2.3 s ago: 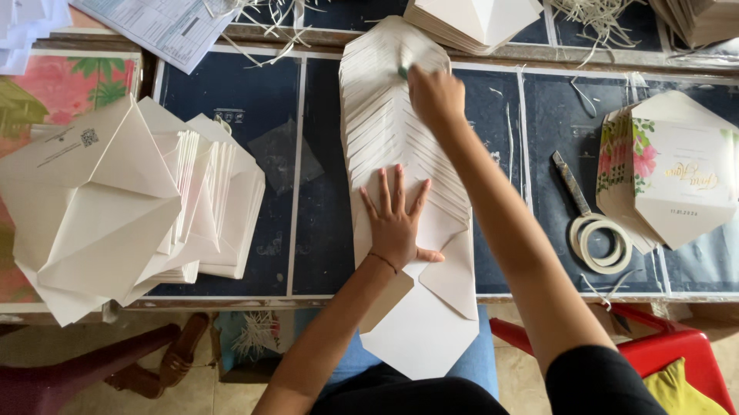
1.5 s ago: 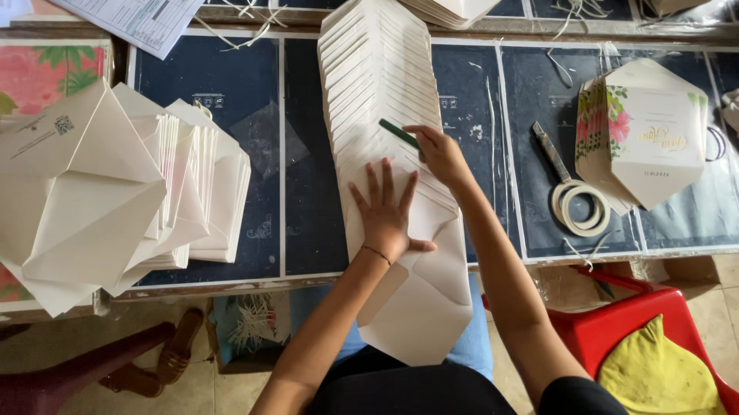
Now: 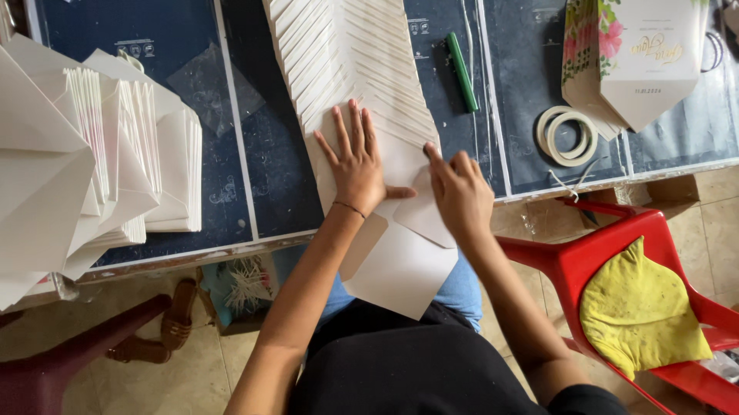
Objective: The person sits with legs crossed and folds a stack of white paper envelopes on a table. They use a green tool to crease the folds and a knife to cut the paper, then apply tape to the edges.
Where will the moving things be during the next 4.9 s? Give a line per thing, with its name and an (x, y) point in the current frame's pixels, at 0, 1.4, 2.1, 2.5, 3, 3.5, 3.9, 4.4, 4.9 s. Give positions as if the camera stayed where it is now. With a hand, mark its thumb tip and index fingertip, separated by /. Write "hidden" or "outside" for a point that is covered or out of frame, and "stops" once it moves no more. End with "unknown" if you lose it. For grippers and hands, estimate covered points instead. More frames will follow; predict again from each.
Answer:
bunch of white tape backing strips: hidden (378, 40) outside outside outside outside outside hidden hidden
left hand: (413, 204)/(365, 118) (399, 167)/(366, 90) (403, 169)/(355, 65) (401, 168)/(355, 73) (400, 168)/(354, 74) (402, 169)/(354, 66) (404, 166)/(354, 65) (394, 171)/(356, 77) (399, 172)/(360, 102)
right hand: (434, 172)/(429, 153) (399, 29)/(396, 8) outside outside outside outside outside outside unknown

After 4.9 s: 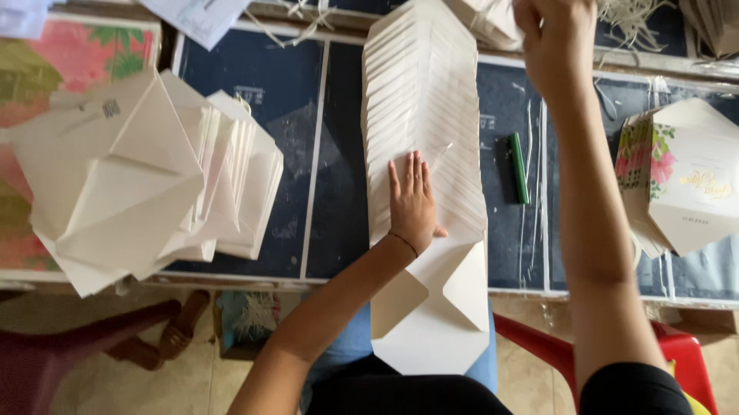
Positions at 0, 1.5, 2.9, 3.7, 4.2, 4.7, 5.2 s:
knife with wrapped handle: hidden hidden (369, 316) (414, 257) (332, 327) (550, 160) (569, 172)
bunch of white tape backing strips: hidden (384, 227) (235, 334) hidden hidden hidden hidden
left hand: (449, 243)/(427, 173) (442, 294)/(437, 272) (248, 370)/(232, 363) (380, 344)/(334, 267) (310, 329)/(336, 317) (238, 403)/(211, 347) (467, 295)/(449, 264)

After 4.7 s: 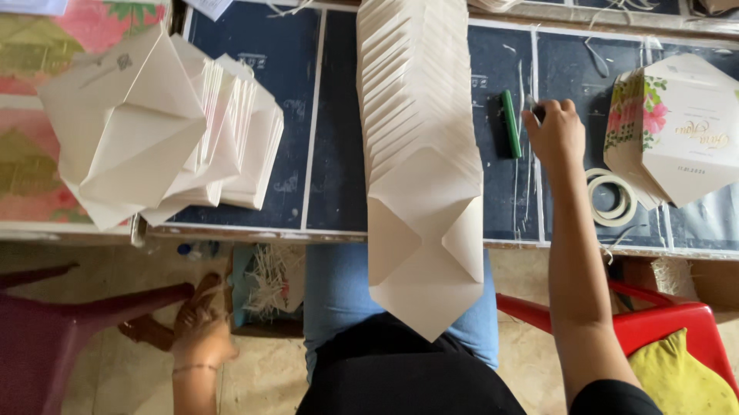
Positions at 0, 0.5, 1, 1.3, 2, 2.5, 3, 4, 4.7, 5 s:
knife with wrapped handle: (538, 113) (557, 125) (557, 125) (557, 125) (557, 125) (557, 125) (557, 125) hidden hidden hidden
long fanned stack of white envelopes: (421, 144) (423, 155) (423, 148) (421, 148) (422, 146) (423, 142) (442, 127) (473, 172) (472, 182) (471, 176)
left hand: (244, 355)/(218, 303) (458, 238)/(439, 208) (450, 238)/(436, 208) (449, 238)/(436, 207) (450, 238)/(436, 206) (451, 237)/(437, 206) (444, 237)/(439, 201) (404, 257)/(389, 186) (432, 191)/(445, 170) (450, 225)/(452, 214)
right hand: (517, 112)/(536, 109) (441, 15)/outside outside (444, 1)/outside outside (485, 31)/(452, 40) (487, 93)/(511, 42) (498, 208)/(484, 192) (410, 216)/(406, 196) (481, 204)/(480, 188)

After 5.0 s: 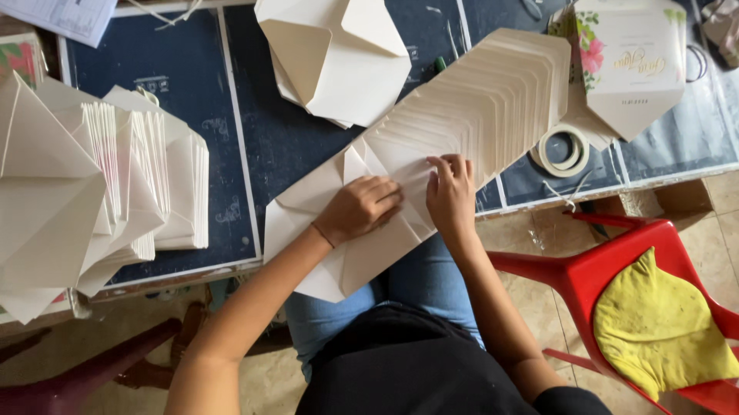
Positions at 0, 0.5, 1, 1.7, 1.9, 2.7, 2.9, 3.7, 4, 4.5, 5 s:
long fanned stack of white envelopes: (418, 161) (415, 167) (419, 163) (418, 163) (418, 159) (428, 159) (428, 158) (427, 157) (430, 160) (433, 155) (435, 153)
left hand: (407, 218)/(407, 205) (409, 244)/(394, 212) (400, 245)/(382, 213) (395, 249)/(387, 212) (413, 234)/(400, 206) (416, 222)/(408, 202) (399, 234)/(398, 208) (419, 217)/(419, 195) (433, 205)/(431, 190) (443, 199)/(436, 184) (443, 201)/(437, 183)
right hand: (435, 185)/(431, 170) (449, 170)/(433, 172) (370, 212)/(364, 190) (380, 205)/(369, 180) (424, 179)/(415, 160) (448, 146)/(435, 149) (390, 195)/(380, 183) (406, 174)/(394, 156) (474, 132)/(458, 133) (485, 126)/(475, 105) (419, 156)/(412, 143)

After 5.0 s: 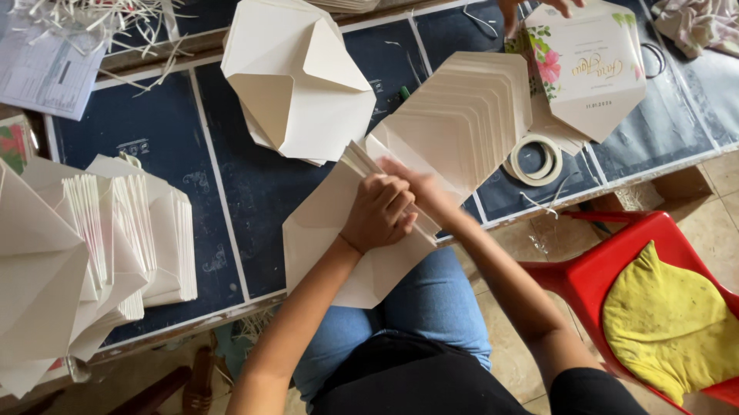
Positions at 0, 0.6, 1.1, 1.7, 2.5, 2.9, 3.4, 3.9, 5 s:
left hand: (418, 223)/(412, 205) (425, 221)/(418, 204) (437, 200)/(432, 186) (447, 183)/(444, 174) (456, 176)/(454, 172) (449, 190)/(445, 180) (463, 178)/(454, 171) (470, 161)/(467, 153) (470, 154)/(463, 150)
right hand: (392, 181)/(384, 168) (392, 190)/(377, 169) (451, 135)/(433, 124) (475, 113)/(463, 111) (483, 117)/(474, 114) (425, 158)/(415, 127) (451, 133)/(441, 117) (493, 90)/(483, 89) (441, 143)/(426, 122)

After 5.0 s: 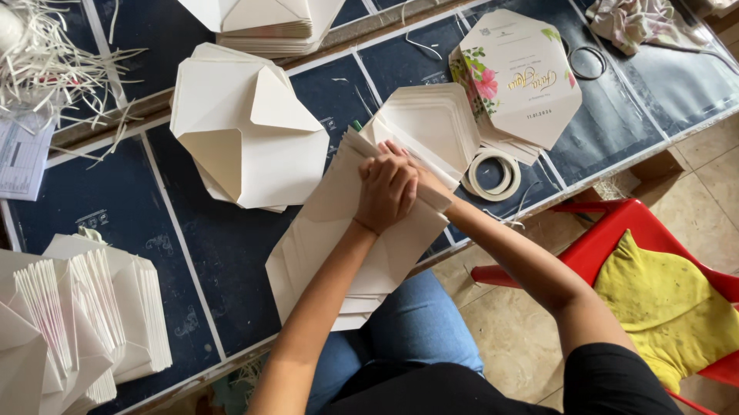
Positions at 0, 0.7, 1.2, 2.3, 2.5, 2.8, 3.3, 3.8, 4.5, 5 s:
long fanned stack of white envelopes: (373, 205) (370, 208) (365, 220) stops
left hand: (420, 187)/(414, 182) (427, 182)/(421, 178) (435, 181)/(435, 166) (434, 178)/(433, 172) (431, 181)/(434, 171) (427, 180)/(439, 163) (429, 180)/(435, 166) (427, 177)/(433, 170) (436, 174)/(443, 159) (429, 176)/(436, 166)
right hand: (395, 175)/(377, 157) (411, 143)/(394, 121) (421, 133)/(442, 115) (424, 126)/(447, 112) (429, 149)/(441, 120) (431, 166)/(452, 146) (427, 130)/(405, 115) (423, 126)/(426, 103) (422, 147)/(434, 122) (423, 128)/(393, 127)

